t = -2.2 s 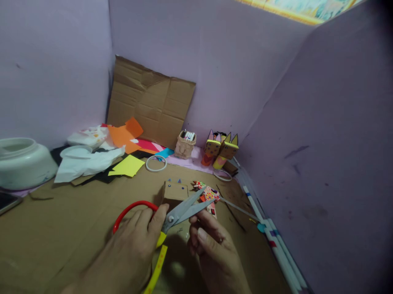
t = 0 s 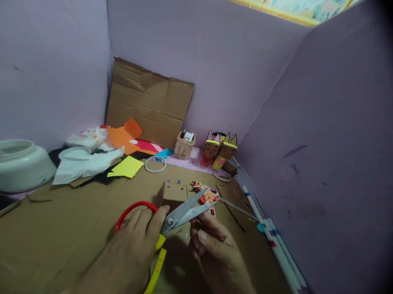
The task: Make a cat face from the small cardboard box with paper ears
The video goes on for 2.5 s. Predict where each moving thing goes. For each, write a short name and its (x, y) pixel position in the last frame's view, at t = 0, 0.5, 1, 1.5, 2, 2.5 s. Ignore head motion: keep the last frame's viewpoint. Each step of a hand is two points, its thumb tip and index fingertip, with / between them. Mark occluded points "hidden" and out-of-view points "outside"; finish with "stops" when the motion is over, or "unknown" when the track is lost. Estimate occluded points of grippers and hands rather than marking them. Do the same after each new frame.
scissors with red and yellow handles: (170, 221) (165, 220) (161, 219) (169, 236) (168, 239) (167, 240)
right hand: (198, 235)/(188, 215) (202, 221)/(195, 218) (198, 227)/(195, 225) (198, 226)/(197, 231) (193, 227)/(191, 230) (192, 229)/(192, 235)

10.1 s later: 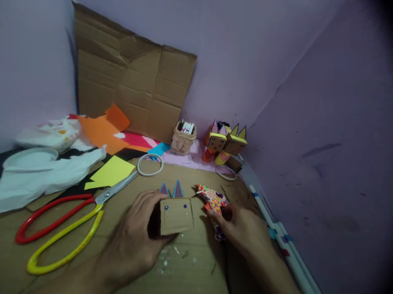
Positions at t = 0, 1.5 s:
colorful patterned glue gun: (214, 200) (226, 224)
left hand: (171, 225)/(169, 199) (152, 215)/(170, 198)
right hand: (212, 209)/(222, 220) (218, 239)/(209, 218)

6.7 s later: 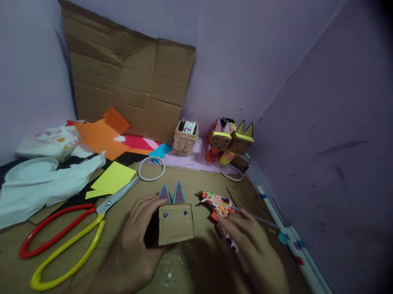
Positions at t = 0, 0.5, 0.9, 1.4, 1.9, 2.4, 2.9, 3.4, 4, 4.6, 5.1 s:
small cardboard box with paper ears: (176, 224) (178, 227) (179, 228) (180, 229) (180, 229) (181, 230) (182, 232) (181, 229) (182, 237) (175, 225) (172, 224)
colorful patterned glue gun: (219, 205) (217, 205) (217, 205) (217, 205) (217, 205) (217, 205) (217, 205) (217, 205) (217, 205) (216, 207) (234, 205)
left hand: (166, 230)/(166, 204) (162, 233)/(169, 207) (161, 232)/(169, 208) (162, 233)/(171, 208) (163, 234)/(171, 209) (163, 235)/(171, 210) (160, 235)/(173, 212) (167, 235)/(171, 209) (166, 241)/(173, 214) (161, 231)/(165, 206) (159, 229)/(161, 204)
right hand: (228, 238)/(214, 221) (208, 241)/(191, 229) (209, 240)/(191, 228) (207, 241)/(191, 221) (215, 236)/(195, 220) (216, 243)/(198, 226) (209, 247)/(192, 225) (216, 236)/(207, 223) (211, 246)/(197, 236) (216, 224)/(220, 220) (233, 229)/(225, 213)

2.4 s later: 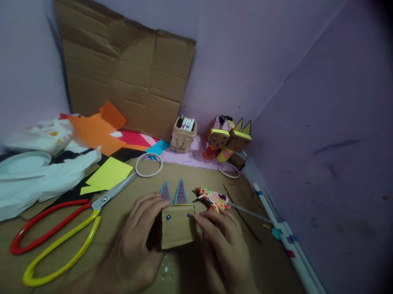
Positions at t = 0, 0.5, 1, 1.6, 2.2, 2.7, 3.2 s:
small cardboard box with paper ears: (178, 225) (179, 228) (178, 224) (179, 232) (172, 221) stops
colorful patterned glue gun: (215, 200) (215, 200) (215, 200) (215, 200) (212, 204) (230, 201) (236, 212)
left hand: (160, 231)/(169, 206) (157, 230)/(171, 207) (164, 231)/(169, 205) (163, 236)/(171, 210) (158, 227)/(162, 202) (156, 225)/(159, 200) (151, 224)/(159, 201)
right hand: (213, 238)/(195, 221) (205, 242)/(189, 221) (213, 231)/(204, 219) (208, 241)/(194, 231) (213, 220)/(217, 216) (230, 224)/(222, 209) (231, 234)/(227, 215)

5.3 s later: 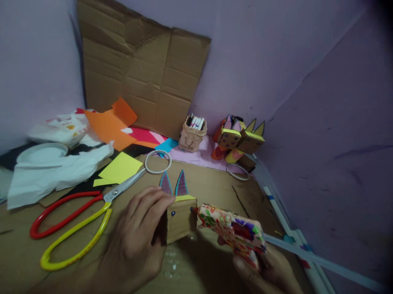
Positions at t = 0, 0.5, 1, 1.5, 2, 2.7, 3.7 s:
small cardboard box with paper ears: (181, 218) (181, 220) (183, 223) (184, 227) (184, 225) (182, 220) (181, 219)
colorful patterned glue gun: hidden (256, 209) (234, 247) (209, 290) (209, 289) (205, 292) (247, 215)
left hand: (155, 220)/(173, 200) (162, 225)/(172, 200) (162, 230)/(173, 204) (156, 229)/(175, 206) (158, 227)/(176, 206) (176, 229)/(173, 199) (172, 225)/(173, 198)

